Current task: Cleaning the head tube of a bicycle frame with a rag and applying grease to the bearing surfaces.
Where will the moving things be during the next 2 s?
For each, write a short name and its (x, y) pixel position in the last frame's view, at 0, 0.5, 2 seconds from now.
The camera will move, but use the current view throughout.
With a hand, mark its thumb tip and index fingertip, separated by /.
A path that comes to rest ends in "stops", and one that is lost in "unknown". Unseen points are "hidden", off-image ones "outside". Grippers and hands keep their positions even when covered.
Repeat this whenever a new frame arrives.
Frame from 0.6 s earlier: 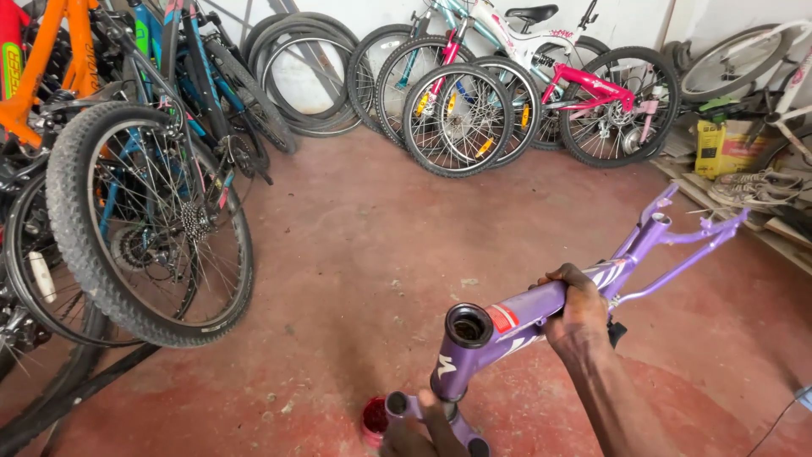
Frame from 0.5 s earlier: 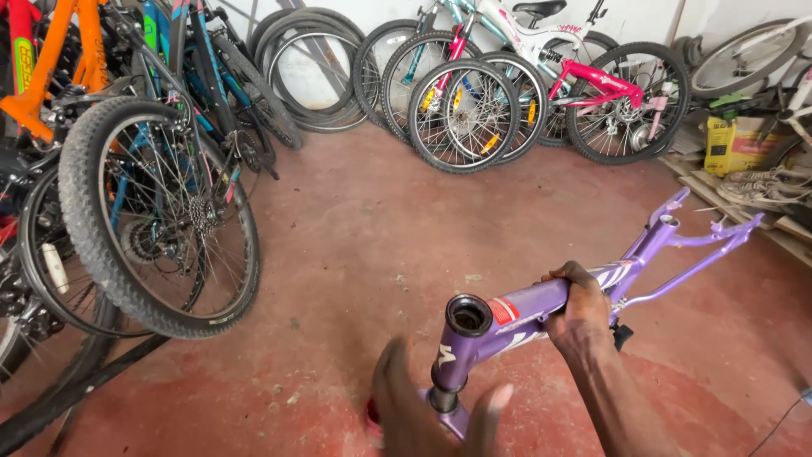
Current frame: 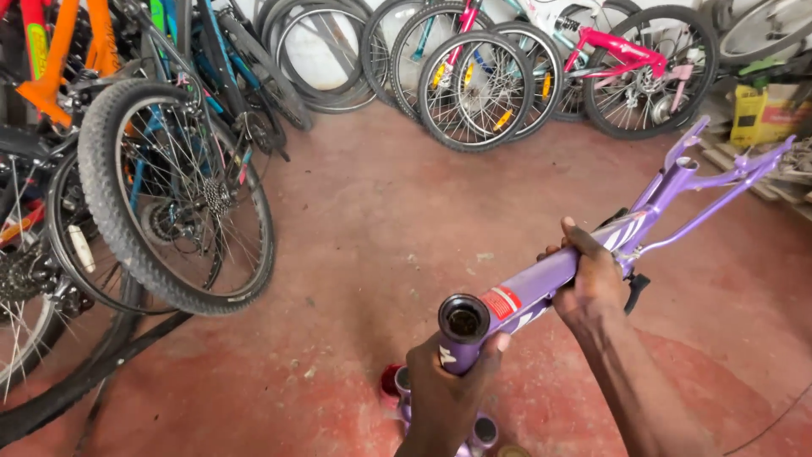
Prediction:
purple bicycle frame: (586, 256) (591, 264) (610, 328)
purple suspension fork: (467, 429) (466, 434) outside
left hand: (499, 344)/(490, 348) (496, 360)/(484, 353) (493, 426)/(475, 398)
right hand: (571, 227)/(571, 230) (578, 232)/(578, 233) (610, 303)/(610, 306)

